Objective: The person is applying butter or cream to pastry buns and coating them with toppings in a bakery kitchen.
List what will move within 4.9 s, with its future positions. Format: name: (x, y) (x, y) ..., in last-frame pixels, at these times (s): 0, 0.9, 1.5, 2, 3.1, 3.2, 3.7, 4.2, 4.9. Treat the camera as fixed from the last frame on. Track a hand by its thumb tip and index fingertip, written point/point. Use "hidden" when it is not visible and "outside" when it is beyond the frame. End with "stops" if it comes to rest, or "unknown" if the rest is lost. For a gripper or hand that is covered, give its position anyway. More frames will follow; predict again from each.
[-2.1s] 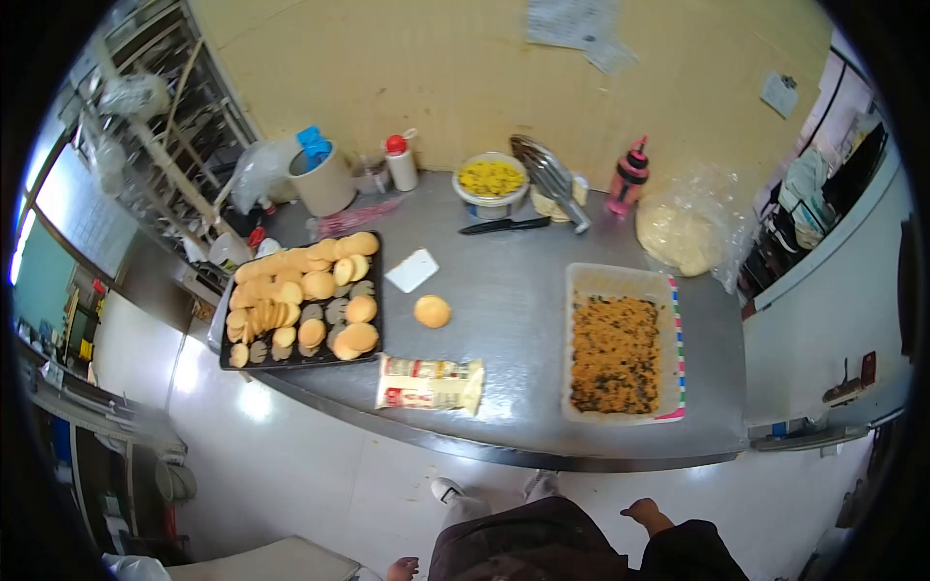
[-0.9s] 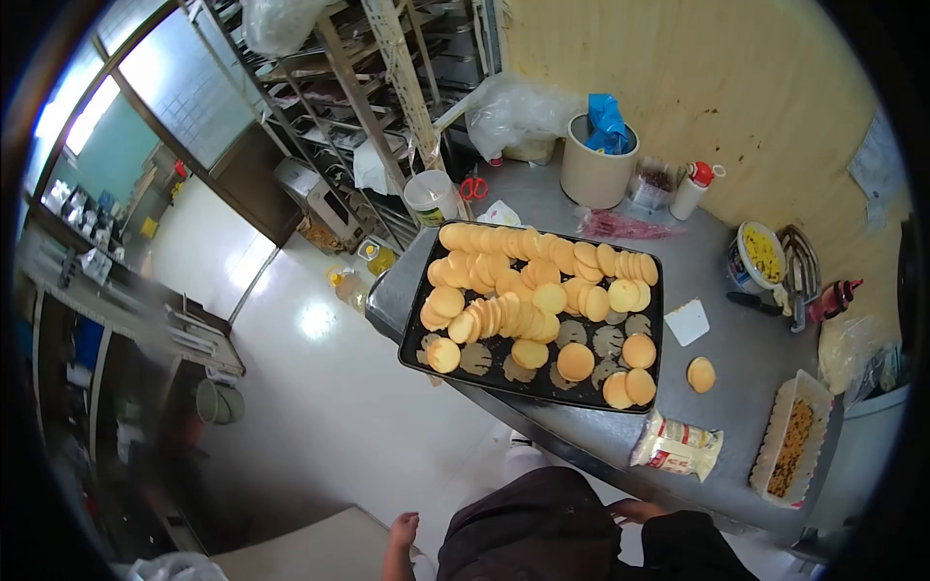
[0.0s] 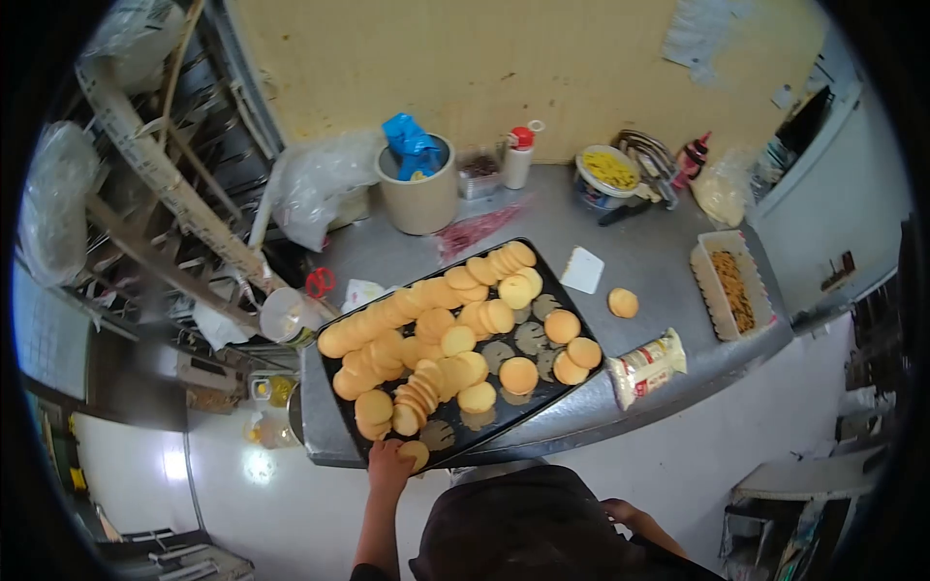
round golden bun: (622, 302) (622, 302) (622, 302) (622, 302) (705, 305) (701, 317) (672, 348) (655, 346) (641, 358)
flat pale yellow bun: (413, 456) (456, 429) stops
left hand: (411, 461)/(400, 444) (460, 424)/(454, 416) (439, 437)/(429, 420) (606, 326)/(596, 308) (691, 327)/(686, 296) (687, 338)/(680, 306) (661, 353)/(648, 336) (615, 323)/(646, 325) (608, 323)/(636, 334)
right hand: (598, 506)/(594, 507) (599, 498)/(595, 499) (602, 488)/(604, 485) (649, 327)/(646, 325) (711, 325)/(719, 295) (704, 333)/(714, 306) (681, 354)/(677, 334) (653, 372)/(665, 345) (637, 388)/(652, 325)

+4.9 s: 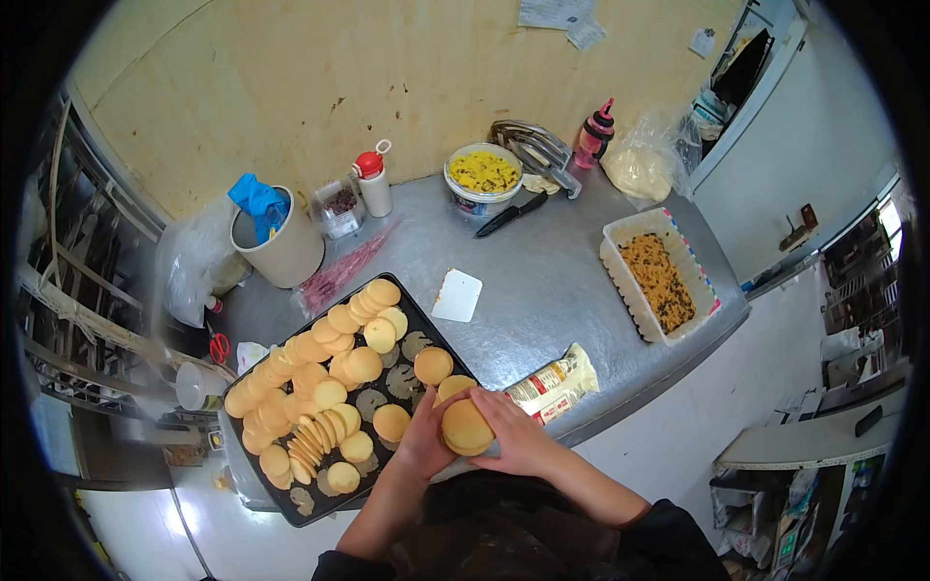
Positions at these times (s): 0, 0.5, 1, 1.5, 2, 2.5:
round golden bun: (468, 427) (482, 407) (491, 393) (483, 386) (485, 398) (474, 404)
left hand: (431, 387)/(477, 390) (456, 410)/(473, 398) (481, 415)/(475, 381) (476, 411)/(471, 382) (471, 410)/(465, 383) (403, 390)/(466, 377)
right hand: (471, 458)/(476, 391) (485, 434)/(486, 380) (491, 420)/(503, 366) (493, 414)/(500, 362) (494, 414)/(495, 386) (481, 442)/(487, 401)

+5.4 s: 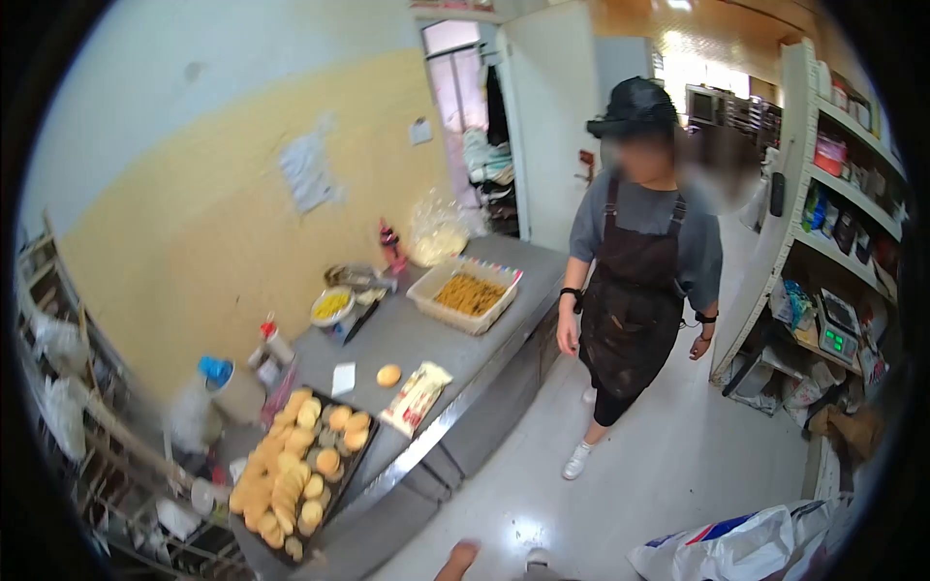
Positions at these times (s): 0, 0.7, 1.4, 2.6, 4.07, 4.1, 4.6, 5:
left hand: (483, 546)/(478, 542) outside (534, 452)/(531, 451) (527, 431)/(528, 436) (535, 422)/(537, 429) stops
right hand: outside (610, 554)/(608, 559) (627, 491)/(627, 491) (477, 305)/(469, 296) (474, 210)/(478, 211) (478, 199)/(482, 200) (507, 171)/(505, 167) (515, 169)/(512, 164)

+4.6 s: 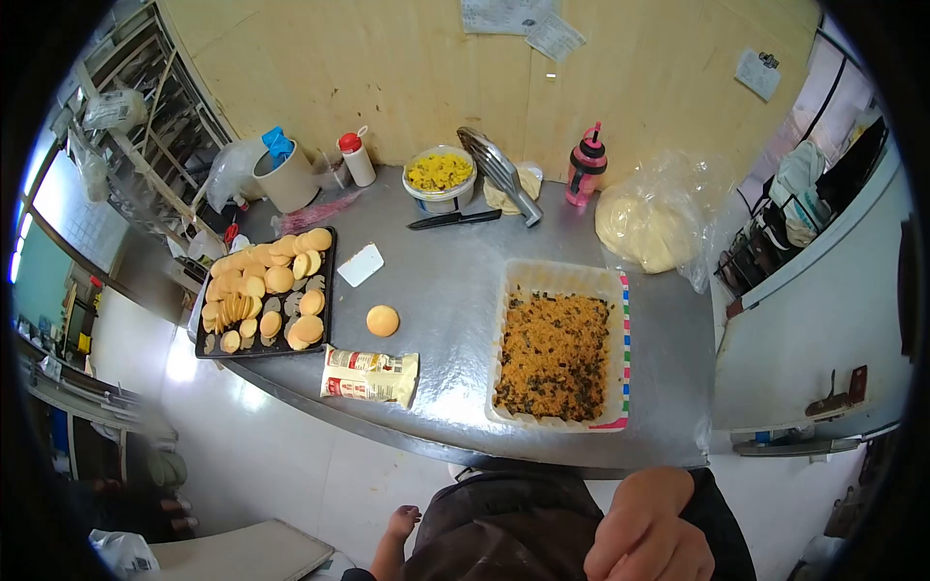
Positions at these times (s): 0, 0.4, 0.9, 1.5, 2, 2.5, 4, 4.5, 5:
plastic tub of floss topping: (558, 346) (558, 346) (558, 346) (561, 346) (582, 330) (571, 350) (404, 451) stops
left hand: (416, 508)/(415, 509) (417, 505)/(417, 506) (420, 516)/(420, 516) (442, 456)/(444, 453) (489, 376)/(488, 377) (477, 413)/(475, 415) unknown
right hand: outside outside (592, 384)/(596, 372) (616, 405)/(625, 402) (642, 380)/(644, 389) (618, 415)/(622, 422) unknown

